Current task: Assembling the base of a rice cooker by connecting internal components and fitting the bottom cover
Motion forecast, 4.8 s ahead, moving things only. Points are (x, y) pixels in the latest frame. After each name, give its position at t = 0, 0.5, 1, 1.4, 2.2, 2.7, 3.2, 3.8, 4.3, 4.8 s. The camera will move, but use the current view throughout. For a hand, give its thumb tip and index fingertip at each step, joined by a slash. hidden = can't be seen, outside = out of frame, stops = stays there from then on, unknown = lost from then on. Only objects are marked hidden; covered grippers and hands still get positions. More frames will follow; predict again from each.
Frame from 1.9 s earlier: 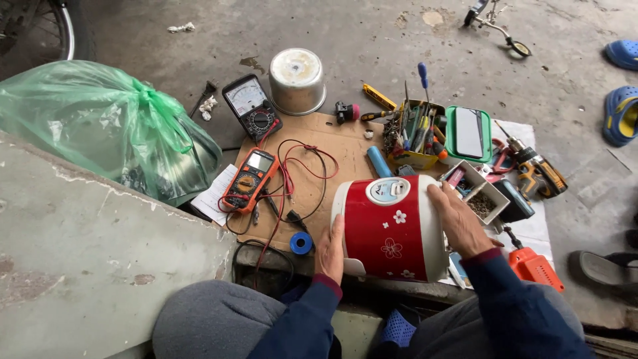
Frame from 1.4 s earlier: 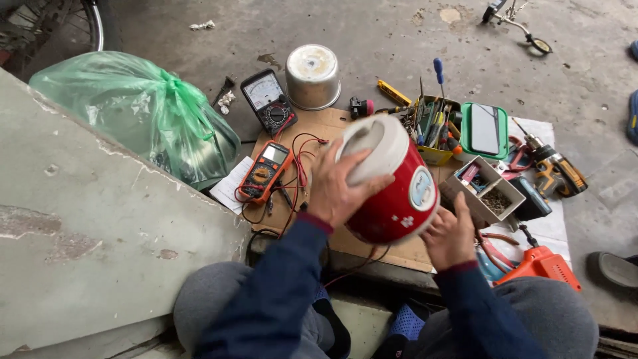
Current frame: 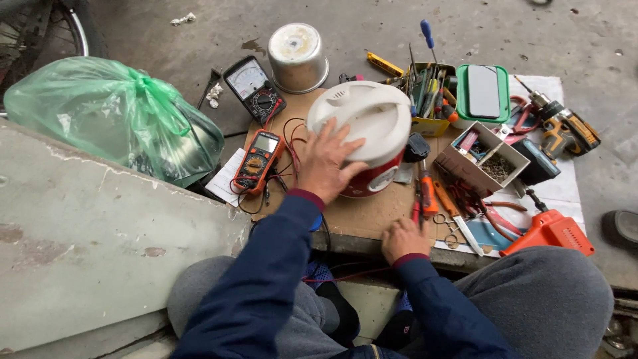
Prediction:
red and white rice cooker: (359, 138) (376, 149) (376, 149) (376, 149) (376, 149) (376, 149) (370, 152) (432, 145) (451, 149) (469, 153)
black power cord: (296, 243) (296, 243) (296, 243) (300, 205) (295, 186) (302, 185) (298, 192) (285, 196) (256, 240) (259, 197)
blue solder spool: (316, 221) (316, 221) (316, 221) (316, 221) (316, 221) (316, 221) (316, 221) (299, 227) (281, 233) (280, 184)
red multimeter probe: (416, 210) (422, 233) stops
left hand: (366, 166)/(365, 143) (324, 132)/(328, 128) (280, 230)/(290, 214) (315, 209)/(314, 206) (312, 197)/(302, 204) (319, 194)/(310, 201) (316, 199)/(305, 194) (301, 193)/(297, 193) (294, 231)/(279, 233) (282, 191)/(274, 190)
right hand: (381, 232)/(391, 225) (424, 184)/(435, 145) (359, 152)/(365, 139) (329, 196)/(307, 178) unknown

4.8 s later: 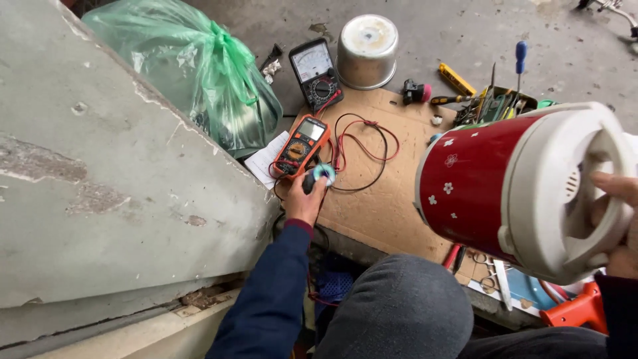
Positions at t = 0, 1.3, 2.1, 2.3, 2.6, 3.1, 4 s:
red and white rice cooker: (518, 189) (457, 184) (439, 176) (429, 177) (415, 177) (412, 168) (409, 162)
black power cord: (309, 182) (356, 210) (366, 209) (358, 213) (350, 214) (353, 208) (352, 208)
blue solder spool: (323, 176) (310, 175) stops
left hand: (323, 183)/(311, 180) (351, 205)/(361, 199) (364, 216)/(361, 207) (359, 219)/(356, 209) (350, 221)/(348, 211) (356, 215)/(356, 206) (356, 214)/(353, 206)
right hand: (605, 183)/(589, 184) (514, 159)/(509, 158) (492, 141)/(486, 152) (475, 142)/(476, 153) (452, 146)/(456, 157) (423, 143)/(430, 154) (448, 122)/(449, 133)

